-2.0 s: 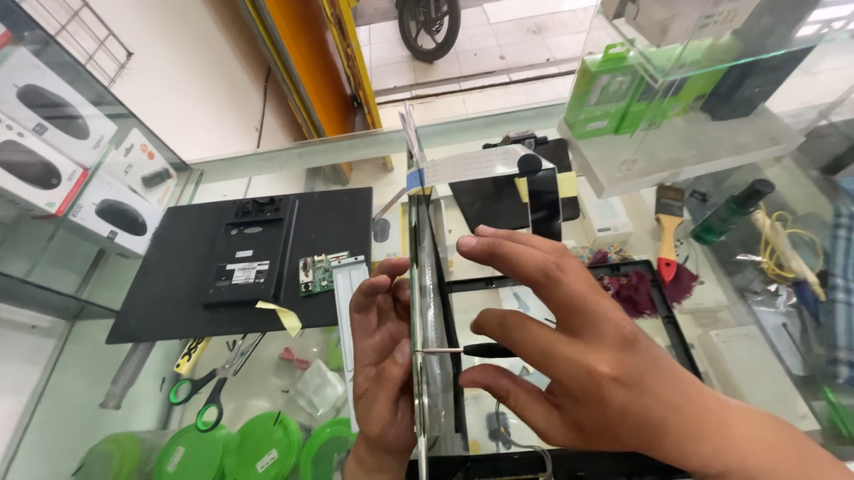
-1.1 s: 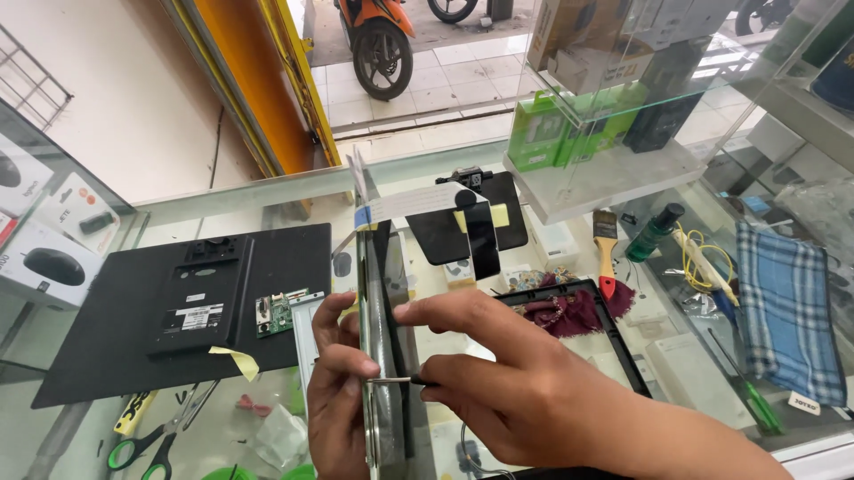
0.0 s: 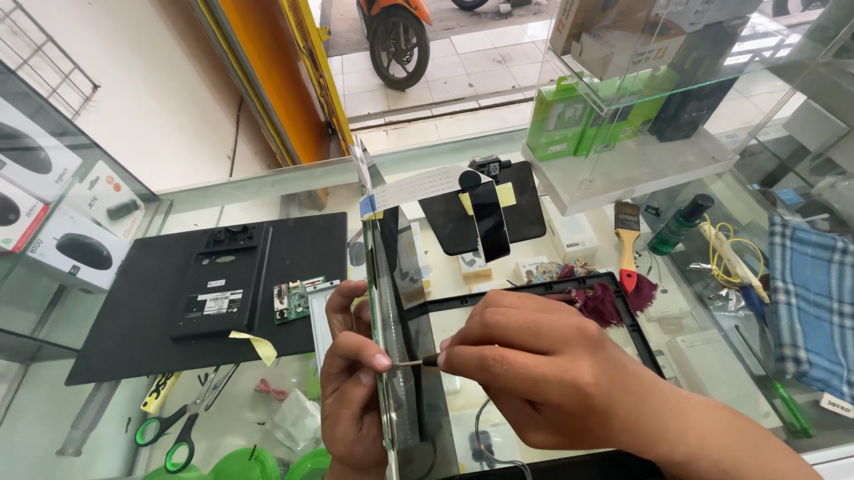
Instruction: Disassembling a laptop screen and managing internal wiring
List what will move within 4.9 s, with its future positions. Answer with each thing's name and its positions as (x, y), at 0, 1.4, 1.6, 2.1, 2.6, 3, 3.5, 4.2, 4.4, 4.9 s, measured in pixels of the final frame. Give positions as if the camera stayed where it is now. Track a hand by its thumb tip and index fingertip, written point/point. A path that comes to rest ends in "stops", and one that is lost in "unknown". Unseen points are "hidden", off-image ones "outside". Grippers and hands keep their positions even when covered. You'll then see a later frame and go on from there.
LCD screen panel: (382, 320) (377, 322) (403, 319) (397, 318) (443, 278) (517, 273) (482, 332) (481, 393) (489, 403) (495, 415)
black screwdriver with pink cap: (435, 360) (433, 359) (478, 336) (511, 282) (671, 313) (843, 240) (705, 244) (647, 379) stops
white probe pair with yellow wire: (733, 260) (733, 260) (733, 260) (733, 260) (733, 260) (733, 260) (733, 260) (733, 260) (733, 260) (726, 236)
left hand: (370, 366)/(380, 379) (371, 367)/(341, 316) (385, 369)/(402, 369) (397, 366)/(408, 365) (392, 315)/(364, 273) (303, 267)/(303, 246) (336, 270)/(330, 296) (352, 303)/(320, 288) (358, 324)/(324, 312) (345, 323)/(327, 375)
right hand: (475, 358)/(447, 365) (447, 359)/(445, 345) (492, 332)/(488, 313) (487, 349)/(473, 301) (580, 300)/(634, 333) (705, 248)/(782, 264) (640, 263)/(684, 274) (649, 339)/(663, 342) (748, 264)/(760, 265) (746, 267)/(749, 274)

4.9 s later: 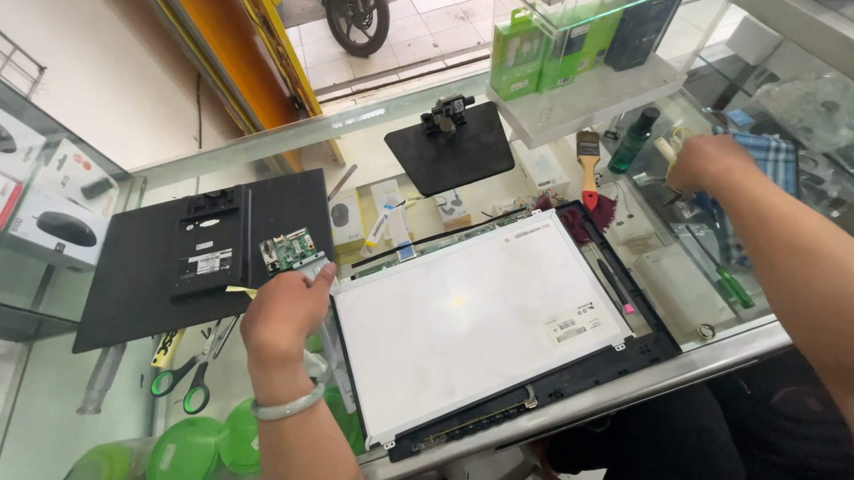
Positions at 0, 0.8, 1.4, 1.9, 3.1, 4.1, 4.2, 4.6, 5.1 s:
white probe pair with yellow wire: (671, 149) (451, 220) (380, 218) (376, 216) (386, 212) (376, 235) stops
left hand: (329, 265)/(318, 315) (436, 256)/(434, 225) (312, 221)/(322, 209) (325, 224)/(315, 215) (351, 220)/(336, 207) (347, 221)/(331, 210) stops
right hand: (691, 176)/(693, 183) (459, 248)/(462, 243) (423, 220)/(424, 219) (420, 229)/(423, 226) (424, 224)/(423, 213) (405, 258)/(397, 247) stops

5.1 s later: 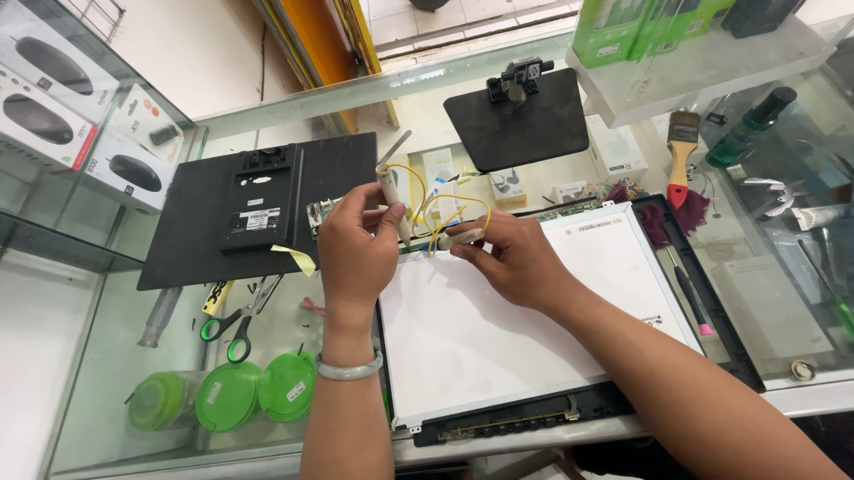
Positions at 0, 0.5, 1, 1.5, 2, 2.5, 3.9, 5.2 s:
white probe pair with yellow wire: (430, 216) (438, 206) (439, 209) (439, 207) (448, 202) (448, 206) (448, 205) (476, 200)
left hand: (399, 201)/(386, 187) (408, 199)/(393, 183) (415, 203)/(402, 187) (412, 202)/(400, 186) (424, 208)/(414, 191) (428, 209)/(416, 194) (428, 209)/(417, 193) (449, 220)/(442, 204)
right hand: (457, 246)/(448, 231) (469, 226)/(466, 213) (465, 230)/(461, 218) (467, 230)/(462, 218) (468, 227)/(466, 220) (467, 230)/(464, 222) (466, 231)/(465, 224) (496, 205)/(498, 209)

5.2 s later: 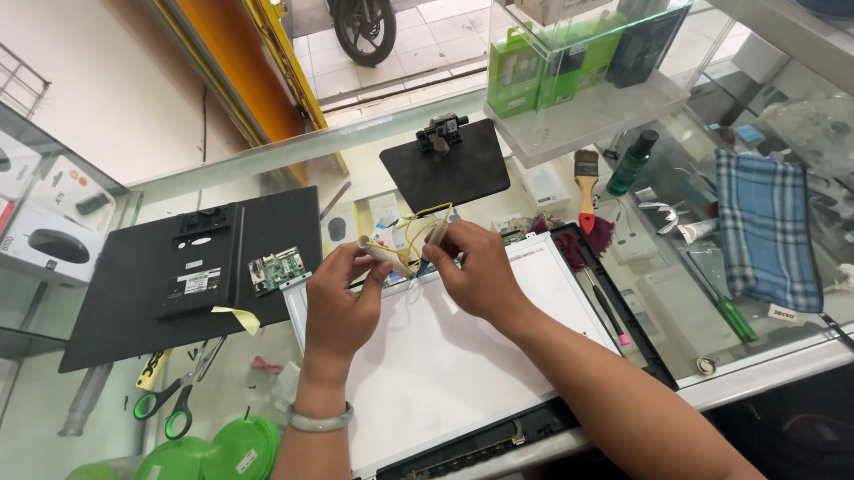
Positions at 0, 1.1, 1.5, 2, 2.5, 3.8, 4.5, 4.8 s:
white probe pair with yellow wire: (408, 241) (407, 243) (405, 241) (422, 237) (432, 235) (453, 252) stops
left hand: (384, 263)/(377, 249) (387, 260)/(377, 246) (385, 260)/(377, 245) (396, 263)/(388, 249) (398, 263)/(389, 248) (418, 271)/(411, 260) stops
right hand: (427, 244)/(430, 248) (425, 243)/(432, 250) (425, 244)/(430, 249) (443, 224)/(448, 232) (462, 224)/(466, 226) (486, 252)/(477, 243) stops

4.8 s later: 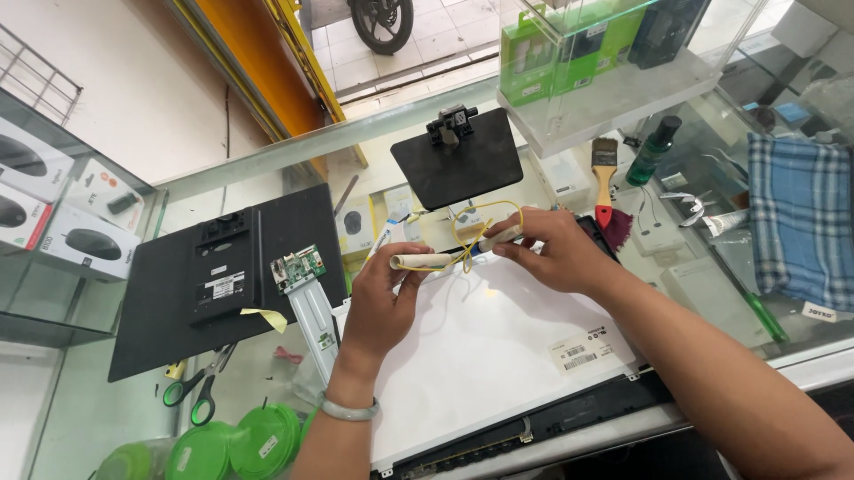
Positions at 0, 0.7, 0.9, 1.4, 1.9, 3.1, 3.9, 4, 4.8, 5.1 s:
left hand: (425, 264)/(419, 253) (429, 267)/(420, 255) (431, 268)/(421, 254) (435, 271)/(428, 256) (442, 275)/(441, 255) (419, 274)/(423, 253) (437, 278)/(435, 257) (437, 279)/(437, 257) (447, 275)/(444, 255) (444, 273)/(442, 252)
right hand: (495, 247)/(484, 238) (494, 247)/(486, 238) (491, 248)/(483, 238) (493, 243)/(497, 246) (495, 240)/(497, 245) (504, 229)/(512, 237) (497, 236)/(506, 239) (498, 238)/(508, 241) (497, 239)/(504, 240) (501, 238)/(512, 242)

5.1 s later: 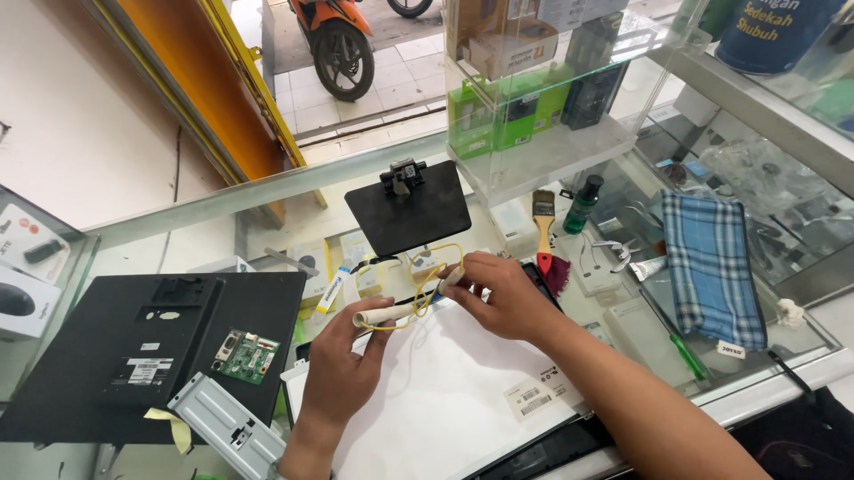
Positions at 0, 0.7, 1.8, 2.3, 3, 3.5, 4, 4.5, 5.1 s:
white probe pair with yellow wire: (415, 295) (415, 295) (428, 283) (427, 289) (424, 288) (421, 291) (422, 292) (418, 290) (408, 296)
left hand: (389, 325)/(387, 304) (384, 324)/(390, 303) (381, 318)/(383, 298) (385, 321)/(388, 300) (387, 322)/(390, 301) (388, 320)/(389, 299) (388, 320)/(390, 300) (381, 317)/(386, 299) (372, 314)/(379, 295)
right hand: (445, 288)/(456, 292) (445, 286)/(448, 287) (468, 252)/(475, 258) (463, 262)/(463, 261) (461, 267)/(458, 262) (456, 270)/(451, 267) (452, 273)/(446, 265) (455, 273)/(453, 270) (445, 287)/(438, 281)

